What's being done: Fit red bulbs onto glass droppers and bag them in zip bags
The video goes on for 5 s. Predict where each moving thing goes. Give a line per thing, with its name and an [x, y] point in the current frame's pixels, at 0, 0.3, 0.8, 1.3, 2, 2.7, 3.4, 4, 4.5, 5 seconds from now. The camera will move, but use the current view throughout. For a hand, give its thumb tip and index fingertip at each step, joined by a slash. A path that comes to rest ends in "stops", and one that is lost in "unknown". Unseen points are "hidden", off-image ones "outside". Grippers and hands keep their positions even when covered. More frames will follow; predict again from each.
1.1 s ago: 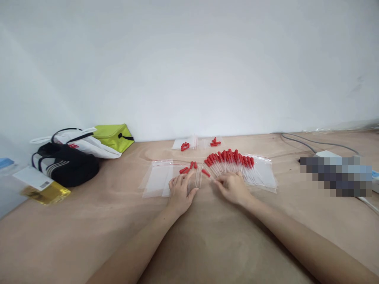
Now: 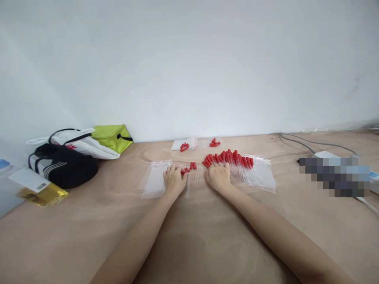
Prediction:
red rubber bulb: [186, 170] [191, 176] [197, 186] [200, 188] [202, 196] hidden hidden hidden hidden hidden
clear glass dropper tube: [204, 175] [211, 176] [212, 185] [211, 189] [211, 196] hidden hidden hidden hidden hidden
red rubber bulb: [182, 170] [182, 170] [182, 170] [182, 170] [182, 170] [182, 170] [183, 170] [190, 180] [200, 187] [202, 191]
clear glass dropper tube: hidden hidden hidden hidden hidden [200, 177] [199, 177] [214, 176] [212, 187] [212, 191]
left hand: [186, 173]/[184, 173] [190, 179]/[191, 179] [199, 186]/[200, 186] [202, 189]/[205, 190] [206, 198]/[207, 200] [197, 184]/[196, 187] [182, 173]/[185, 168] [191, 180]/[194, 178] [201, 190]/[202, 188] [202, 192]/[205, 194]
right hand: [209, 171]/[212, 172] [215, 175]/[216, 178] [220, 189]/[211, 187] [217, 191]/[211, 193] [215, 194]/[213, 200] [221, 168]/[220, 168] [201, 174]/[203, 171] [223, 184]/[216, 179] [220, 189]/[211, 187] [218, 190]/[209, 190]

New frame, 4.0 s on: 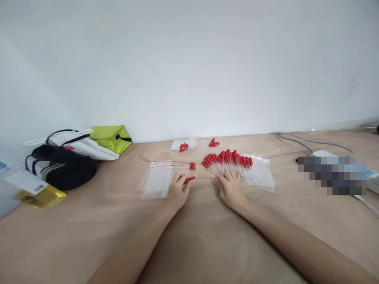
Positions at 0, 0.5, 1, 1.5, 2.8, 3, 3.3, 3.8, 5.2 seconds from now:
red rubber bulb: [189, 180] [199, 187] [201, 191] [202, 193] [205, 172] hidden hidden hidden hidden
clear glass dropper tube: [213, 176] [211, 187] [211, 191] [211, 193] [214, 179] [221, 166] hidden hidden hidden
red rubber bulb: [191, 166] [191, 166] [191, 166] [191, 166] [191, 166] [191, 166] [191, 166] [191, 165] [198, 187]
clear glass dropper tube: hidden hidden hidden hidden hidden hidden [195, 177] [201, 175] [209, 186]
left hand: [190, 181]/[193, 178] [201, 190]/[201, 188] [202, 192]/[205, 194] [203, 193]/[204, 196] [193, 181]/[193, 174] [190, 180]/[189, 174] [193, 182]/[191, 183] [189, 169]/[190, 166] [198, 188]/[202, 188]
right hand: [222, 184]/[215, 179] [219, 189]/[210, 187] [217, 190]/[209, 190] [218, 192]/[212, 193] [216, 181]/[215, 183] [222, 164]/[221, 165] [222, 162]/[223, 165] [203, 175]/[206, 174] [217, 190]/[211, 190]

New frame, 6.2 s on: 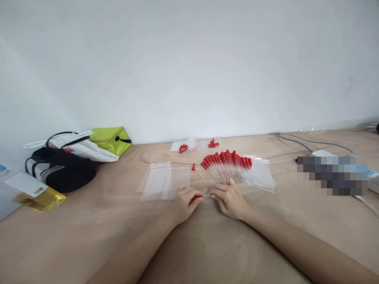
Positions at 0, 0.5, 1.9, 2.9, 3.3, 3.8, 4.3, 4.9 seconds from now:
red rubber bulb: [194, 166] [194, 166] [190, 167] [199, 186] [198, 189] [200, 194] [203, 195] [197, 186]
clear glass dropper tube: [201, 178] [201, 178] [200, 177] [211, 187] [209, 189] [209, 192] [209, 195] [209, 189]
left hand: [202, 198]/[202, 199] [202, 196]/[202, 197] [194, 171]/[191, 169] [200, 189]/[203, 188] [201, 189]/[204, 191] [202, 194]/[205, 198] [205, 196]/[206, 198] [199, 187]/[199, 183]
right hand: [214, 195]/[211, 198] [210, 194]/[206, 197] [201, 175]/[205, 175] [217, 190]/[210, 189] [214, 191]/[207, 191] [217, 190]/[208, 191] [212, 194]/[209, 198] [215, 190]/[215, 192]

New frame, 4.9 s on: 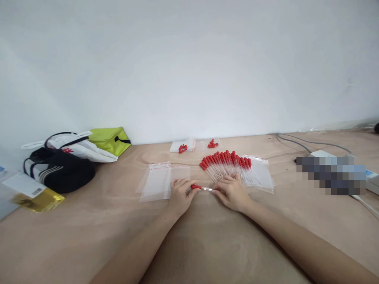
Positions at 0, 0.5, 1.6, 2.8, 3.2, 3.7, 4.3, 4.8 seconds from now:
clear glass dropper tube: [208, 189] [216, 170] hidden hidden hidden hidden hidden hidden
clear zip bag: [177, 179] [178, 179] [199, 209] [200, 206] [204, 205] stops
glass dropper with red bulb: hidden hidden hidden hidden hidden [213, 167] [232, 173] [231, 189]
left hand: [199, 187]/[198, 184] [191, 185]/[185, 178] [201, 219]/[201, 197] [197, 215]/[202, 195] [195, 211]/[200, 194] stops
right hand: [214, 191]/[215, 193] [216, 167]/[218, 173] [220, 217]/[213, 202] [222, 237]/[208, 213] [228, 235]/[215, 219] [211, 163]/[211, 160] [231, 169]/[238, 154] [231, 186]/[235, 179]

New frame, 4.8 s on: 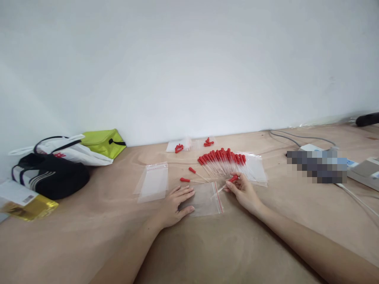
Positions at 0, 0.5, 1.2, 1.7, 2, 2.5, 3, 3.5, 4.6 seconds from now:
glass dropper with red bulb: [227, 185] [216, 193] [202, 201] stops
glass dropper with red bulb: [198, 175] [198, 175] [198, 175] [195, 173] [226, 170] [224, 181] [207, 193] [204, 195] [204, 199]
glass dropper with red bulb: [192, 181] [192, 181] [192, 181] [192, 181] [192, 181] [192, 181] [192, 181] [192, 181] [239, 174]
right hand: [227, 182]/[230, 176] [225, 190]/[220, 184] [220, 186]/[217, 182] [195, 174]/[192, 165] [226, 166]/[230, 152] [228, 177]/[231, 177] [216, 192]/[210, 193] [215, 198]/[211, 197] [241, 169]/[244, 164]

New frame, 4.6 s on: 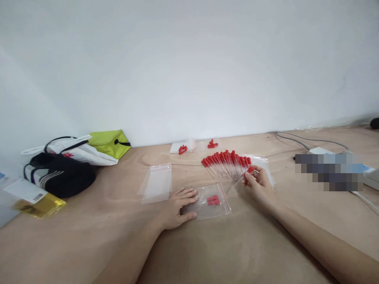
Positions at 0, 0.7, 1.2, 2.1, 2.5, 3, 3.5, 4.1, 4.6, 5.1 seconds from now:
glass dropper with red bulb: [244, 177] [219, 192] [209, 198] stops
glass dropper with red bulb: hidden hidden hidden [213, 167] [234, 176] [238, 180] [222, 189] [210, 194] [207, 197] [207, 197]
glass dropper with red bulb: hidden hidden hidden hidden hidden [203, 175] [203, 175] [203, 175] [203, 175] [200, 182]
right hand: [246, 172]/[249, 167] [224, 191]/[226, 188] [219, 190]/[220, 198] [207, 170]/[208, 170] [231, 179]/[232, 165] [237, 179]/[242, 171] [227, 188]/[226, 185] [217, 191]/[213, 194] [212, 182]/[208, 183] [200, 182]/[201, 181]

